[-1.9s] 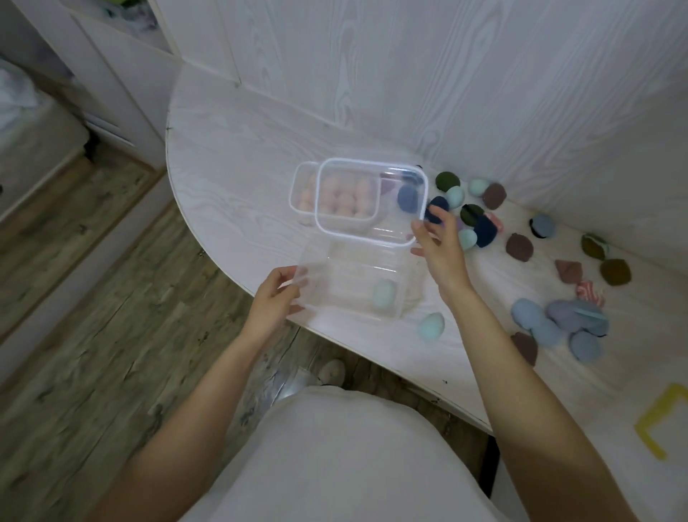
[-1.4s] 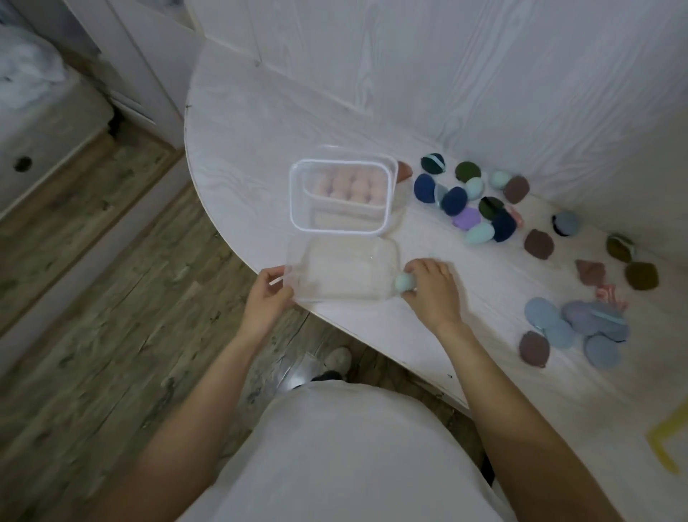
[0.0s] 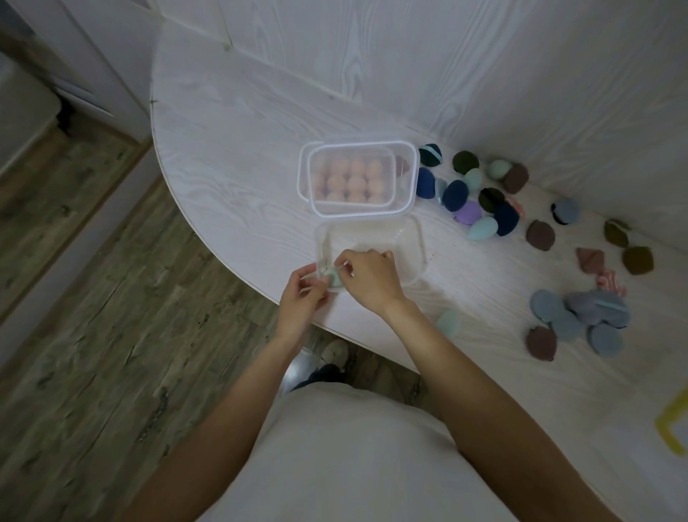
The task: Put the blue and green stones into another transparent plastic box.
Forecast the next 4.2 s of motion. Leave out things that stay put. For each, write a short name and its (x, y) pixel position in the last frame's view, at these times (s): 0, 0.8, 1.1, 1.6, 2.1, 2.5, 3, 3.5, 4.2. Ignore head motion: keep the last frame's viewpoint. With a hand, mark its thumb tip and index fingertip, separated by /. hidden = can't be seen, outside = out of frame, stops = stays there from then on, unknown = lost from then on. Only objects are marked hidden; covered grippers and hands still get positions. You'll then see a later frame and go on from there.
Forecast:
mint green egg-shaped stone: (447, 324) (447, 324) (448, 320) (411, 259) (371, 272) (359, 282) (346, 287) (354, 283) (364, 254)
mint green egg-shaped stone: (483, 228) (483, 228) (482, 230) (480, 253) (457, 268) (433, 254) (387, 263) (380, 273) (385, 241)
left hand: (325, 276)/(320, 266) (462, 346)/(461, 308) (446, 325)/(446, 303) (423, 276)/(418, 247) (370, 274)/(376, 259) (355, 279)/(363, 267) (356, 287)/(358, 275) (362, 294)/(360, 272) (373, 270)/(375, 243)
right hand: (344, 261)/(337, 259) (506, 291)/(500, 282) (509, 254)/(490, 229) (480, 257)/(485, 242) (462, 271)/(467, 261) (437, 260)/(445, 249) (385, 269)/(391, 255) (380, 269)/(387, 260) (442, 196)/(447, 193)

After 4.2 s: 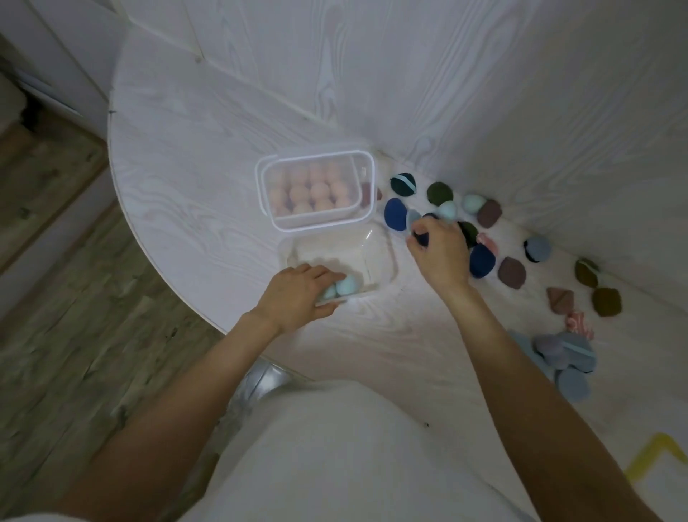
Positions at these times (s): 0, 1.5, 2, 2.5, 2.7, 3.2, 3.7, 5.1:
mint green egg-shaped stone: (446, 211) (364, 261) (368, 268) (370, 282) stops
navy blue egg-shaped stone: (424, 230) (424, 230) (424, 230) (426, 229) (425, 232) (392, 219) (358, 255) (365, 254)
navy blue egg-shaped stone: (396, 214) (396, 214) (396, 214) (396, 214) (396, 214) (396, 214) (396, 214) (357, 231)
left hand: (336, 307)/(340, 277) (341, 284)/(341, 260) (363, 289)/(360, 247) (371, 294)/(368, 260) (379, 291)/(373, 258) (368, 296)/(368, 272) (365, 301)/(347, 263) (324, 297)/(318, 265)
right hand: (411, 233)/(416, 229) (367, 253)/(362, 249) (368, 263)/(368, 265) (424, 236)/(426, 220) (422, 243)/(427, 214) (393, 220)/(399, 202) (355, 254)/(362, 251) (353, 248)/(354, 217)

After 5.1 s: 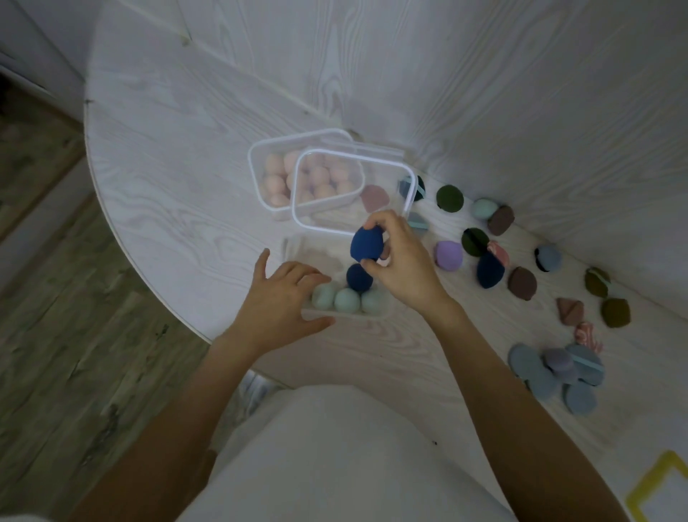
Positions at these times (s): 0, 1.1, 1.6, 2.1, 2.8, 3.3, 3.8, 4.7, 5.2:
clear plastic box with white-rimmed lid: (339, 274) (348, 268) (364, 268) (360, 270) (344, 266) (343, 266) (354, 272) stops
navy blue egg-shaped stone: (359, 278) (359, 278) (359, 278) (359, 278) (359, 278) (359, 278) (376, 269) hidden hidden
navy blue egg-shaped stone: (367, 244) (346, 271) (360, 274) (357, 269) hidden hidden (328, 273) hidden hidden
navy blue egg-shaped stone: (489, 270) (489, 270) (482, 268) (475, 265) (317, 258) (327, 269) (356, 272) stops
left hand: (332, 318)/(323, 280) (342, 310)/(336, 287) (375, 279)/(366, 263) (354, 274)/(348, 256) (319, 309)/(312, 289) (322, 308)/(313, 290) (333, 280)/(333, 262) (473, 244)/(490, 223) (483, 220)/(485, 203)
right hand: (363, 264)/(364, 231) (356, 274)/(343, 265) (455, 261)/(449, 248) (473, 273)/(483, 248) (320, 263)/(318, 244) (326, 273)/(323, 259) (380, 263)/(372, 248) (498, 271)/(497, 252) (482, 283)/(492, 249)

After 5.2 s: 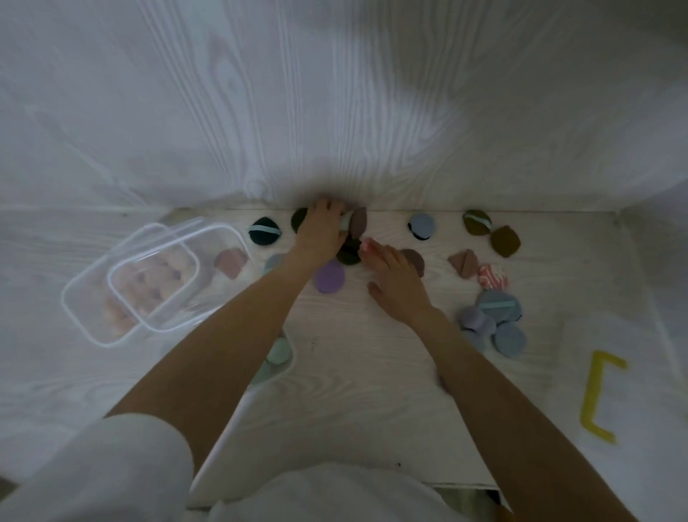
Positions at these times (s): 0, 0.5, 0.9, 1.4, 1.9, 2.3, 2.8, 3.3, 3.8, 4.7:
clear plastic box with white-rimmed lid: (242, 353) (242, 353) (242, 353) (242, 353) (242, 353) (242, 353) (242, 353) (242, 353) (219, 368) (227, 394)
mint green egg-shaped stone: (345, 221) (352, 295) (231, 330) (197, 340) (214, 336) (226, 332) (226, 340) (227, 337) stops
lavender egg-shaped stone: (474, 319) (417, 327) (361, 335) (244, 323) (247, 321) (248, 324) (250, 328) (254, 326) stops
left hand: (342, 227)/(338, 209) (360, 316)/(355, 282) (240, 348)/(224, 324) (197, 358)/(183, 340) (210, 357)/(202, 339) (217, 353)/(208, 340) (206, 354)/(196, 346) (221, 367)/(221, 375) (130, 313)/(127, 292) (213, 411)/(177, 387)
right hand: (372, 285)/(366, 249) (472, 320)/(475, 309) (350, 330)/(361, 324) (253, 345)/(235, 318) (248, 328)/(245, 325) (254, 334)/(253, 335) (262, 341)/(253, 334) (267, 336)/(258, 340) (236, 250)/(252, 223) (269, 400)/(278, 335)

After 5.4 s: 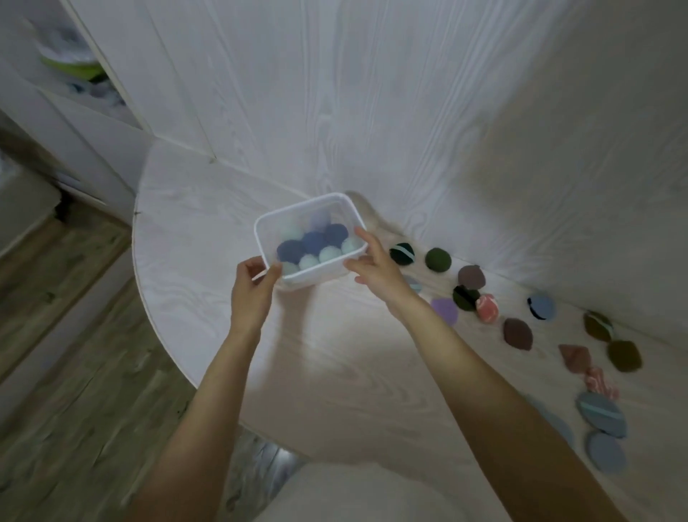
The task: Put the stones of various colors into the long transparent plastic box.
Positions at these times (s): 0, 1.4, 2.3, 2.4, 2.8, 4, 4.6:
clear plastic box with white-rimmed lid: (312, 241) (343, 254) stops
left hand: (278, 263)/(264, 259) outside outside outside outside outside (625, 514)/(649, 502)
right hand: (345, 261)/(354, 228) outside outside outside outside outside outside

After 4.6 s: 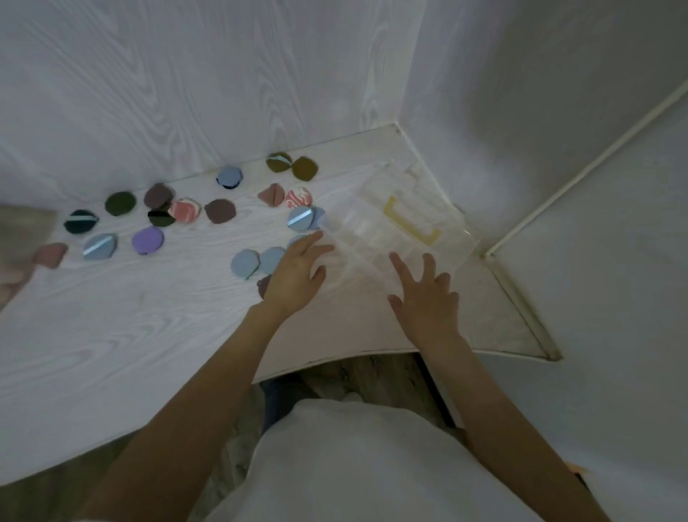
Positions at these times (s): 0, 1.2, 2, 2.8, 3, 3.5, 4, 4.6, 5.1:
long clear box with yellow handle: (385, 245) (401, 250) stops
flat round gray-blue stone: (245, 264) (225, 261) (335, 208) (334, 233) (334, 233) (334, 233) hidden hidden hidden
flat round gray-blue stone: (273, 259) (273, 259) (273, 259) (275, 266) (274, 271) (274, 265) (336, 225) (337, 229) (339, 230)
flat round gray-blue stone: hidden (296, 251) (352, 192) (340, 225) (339, 227) (338, 226) hidden hidden hidden
left hand: (320, 268)/(327, 248) (226, 259)/(228, 254) (337, 210)/(327, 204) (276, 252)/(270, 239) (273, 255)/(269, 253) (270, 256)/(265, 253) (333, 225)/(329, 218) (338, 238)/(329, 225) (340, 231)/(328, 221)
right hand: (392, 287)/(398, 246) (307, 254)/(311, 248) (365, 192)/(359, 187) (347, 229)/(347, 220) (348, 232)/(351, 226) (344, 227)/(348, 225) (343, 192)/(346, 214) (342, 211)/(347, 216) (352, 216)/(351, 212)

